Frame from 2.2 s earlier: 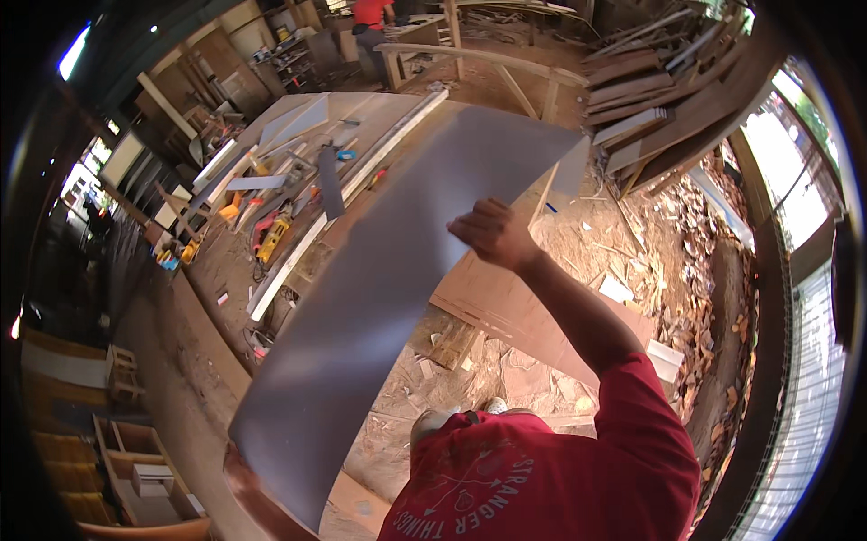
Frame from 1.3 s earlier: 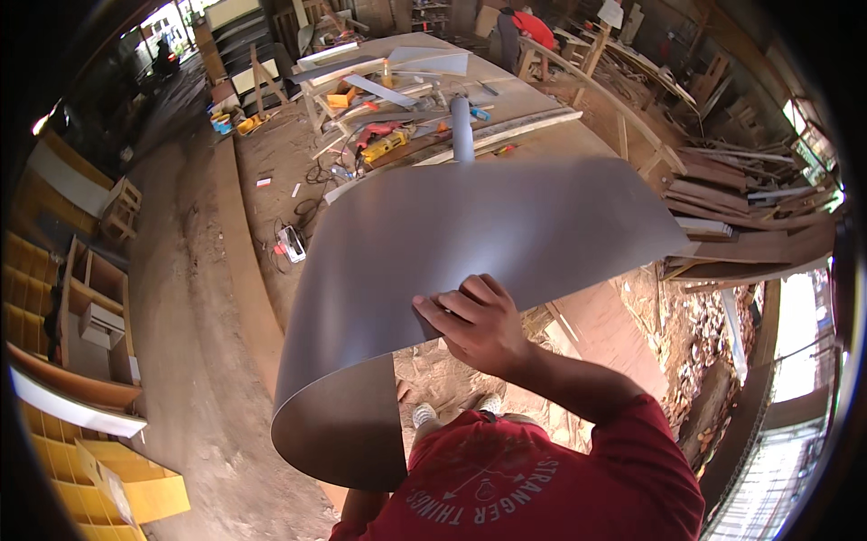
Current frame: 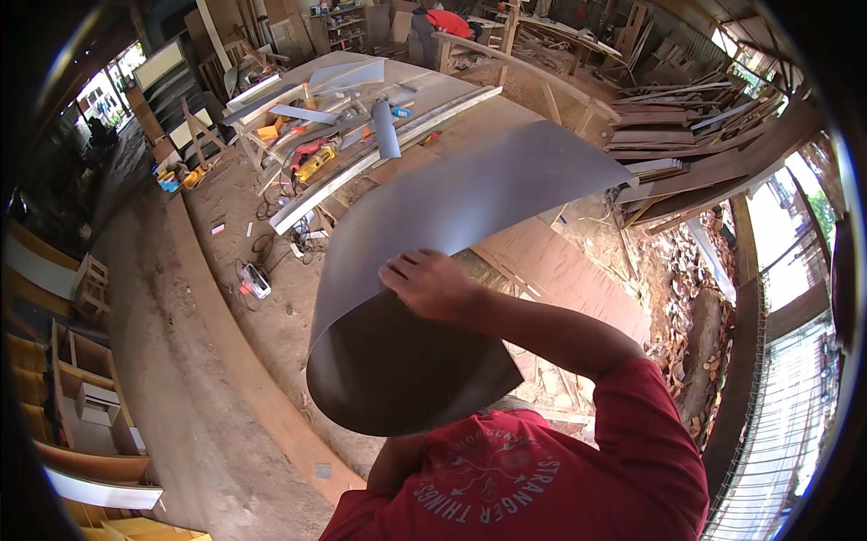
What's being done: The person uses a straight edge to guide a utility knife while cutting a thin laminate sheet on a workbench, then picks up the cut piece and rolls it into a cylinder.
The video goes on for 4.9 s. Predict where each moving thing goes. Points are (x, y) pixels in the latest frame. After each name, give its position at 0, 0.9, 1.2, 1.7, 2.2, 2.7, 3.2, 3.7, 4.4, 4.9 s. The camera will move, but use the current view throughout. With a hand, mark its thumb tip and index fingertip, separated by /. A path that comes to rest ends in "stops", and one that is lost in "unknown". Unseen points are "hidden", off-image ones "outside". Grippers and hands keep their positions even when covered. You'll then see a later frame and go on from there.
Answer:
gray laminate sheet: (393, 250) (419, 224) (416, 205) (428, 204) (414, 203) (425, 210) (434, 215) (454, 214) (410, 202) (374, 214)
left hand: (378, 358)/(391, 352) (367, 341)/(381, 336) (362, 331)/(377, 328) (362, 325)/(378, 324) (357, 321)/(375, 319) (284, 338)/(280, 289) (391, 352)/(356, 305) (373, 347)/(351, 306) (375, 372)/(365, 355) (479, 298)/(466, 269)
right hand: (403, 290)/(392, 276) (460, 309)/(431, 260) (478, 277)/(457, 227) (463, 290)/(455, 234) (469, 323)/(464, 294) (484, 273)/(475, 248) (489, 271)/(482, 259) (513, 253)/(513, 244) (480, 184)/(487, 179) (380, 165)/(380, 152)

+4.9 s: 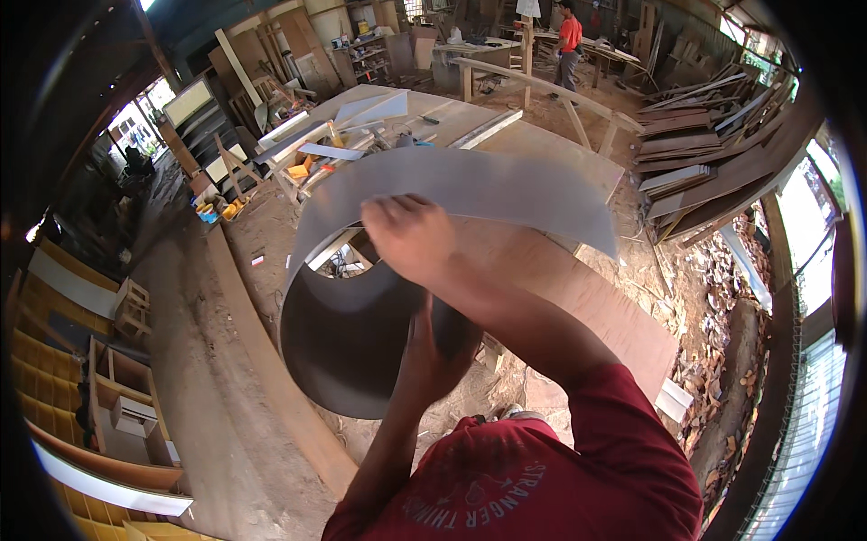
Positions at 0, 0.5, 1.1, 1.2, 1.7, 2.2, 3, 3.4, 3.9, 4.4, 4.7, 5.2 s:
gray laminate sheet: (373, 270) (382, 267) (364, 316) (347, 332) (239, 336) (147, 404) (148, 390) (127, 353) (121, 359) (125, 376) (125, 385) (131, 394)
left hand: (475, 341)/(463, 315) (436, 261)/(428, 254) (272, 369)/(272, 367) (253, 388)/(253, 382) (159, 451)/(158, 431) (108, 421)/(108, 415) (128, 374)/(128, 377) (110, 351)/(111, 355) (103, 357)/(106, 361) (111, 380)/(113, 380) (111, 392)/(113, 393) (122, 405)/(125, 410)
right hand: (375, 226)/(373, 215) (285, 311)/(288, 299) (454, 364)/(432, 298) (472, 343)/(456, 296) (410, 288)/(366, 262) (265, 364)/(262, 349) (222, 414)/(206, 385) (178, 373)/(170, 348) (157, 359)/(153, 347) (143, 359)/(144, 360) (133, 363)/(139, 367) (129, 369)/(133, 371)

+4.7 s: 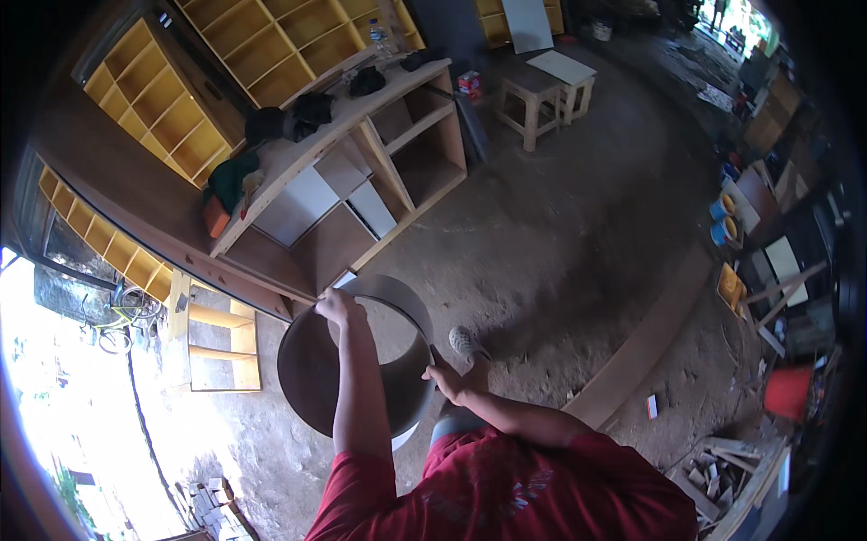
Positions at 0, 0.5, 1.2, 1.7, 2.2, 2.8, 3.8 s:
gray laminate sheet: (359, 354) (373, 285) (393, 264) (402, 288) (385, 230) (392, 239) hidden
left hand: (326, 288)/(331, 288) (352, 226)/(349, 233) (368, 242)/(358, 243) (442, 325)/(460, 349) (414, 267)/(398, 285) (438, 279)/(433, 298) (523, 471)/(534, 471)
right hand: (420, 373)/(429, 344) (424, 273)/(424, 279) (437, 247)/(443, 247) (419, 230)/(417, 228) (430, 189)/(425, 187) (436, 214)/(426, 190) (397, 388)/(392, 383)

